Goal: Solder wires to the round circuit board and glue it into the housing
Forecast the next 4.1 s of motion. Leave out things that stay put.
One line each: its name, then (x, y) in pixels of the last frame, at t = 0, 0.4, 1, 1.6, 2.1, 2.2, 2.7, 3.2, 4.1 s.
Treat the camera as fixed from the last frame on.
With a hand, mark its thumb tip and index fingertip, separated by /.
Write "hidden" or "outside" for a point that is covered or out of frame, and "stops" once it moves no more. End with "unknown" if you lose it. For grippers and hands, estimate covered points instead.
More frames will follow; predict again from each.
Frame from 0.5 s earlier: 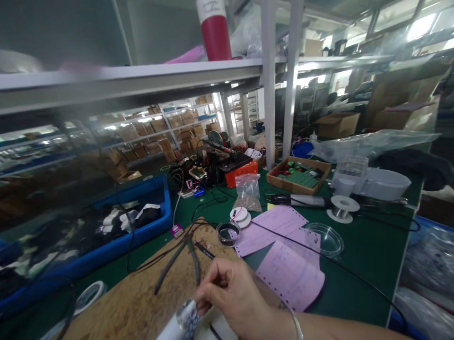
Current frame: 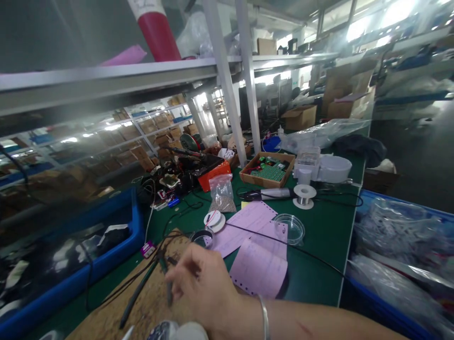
round circuit board in white holder: (162, 332) (162, 332) (162, 332) (162, 332) outside outside (159, 323) (158, 323) outside
white round housing cover with black cable: (190, 333) (190, 333) (190, 333) (190, 333) (190, 333) (190, 333) outside outside outside
right hand: (165, 275)/(177, 284) (169, 267)/(186, 281) (169, 280)/(170, 282) outside/(180, 334) (148, 339)/(164, 328) (150, 332)/(165, 328) outside/(158, 313) outside outside

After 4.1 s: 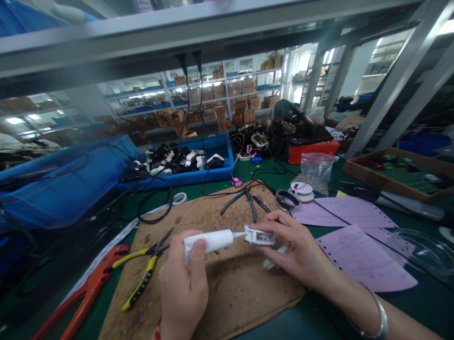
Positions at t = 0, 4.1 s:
white glue tube: (211, 242) (197, 273)
round circuit board in white holder: (260, 236) (296, 307)
white round housing cover with black cable: (274, 259) (319, 334)
left hand: (199, 241)/(199, 238) outside
right hand: (264, 243)/(252, 232) outside

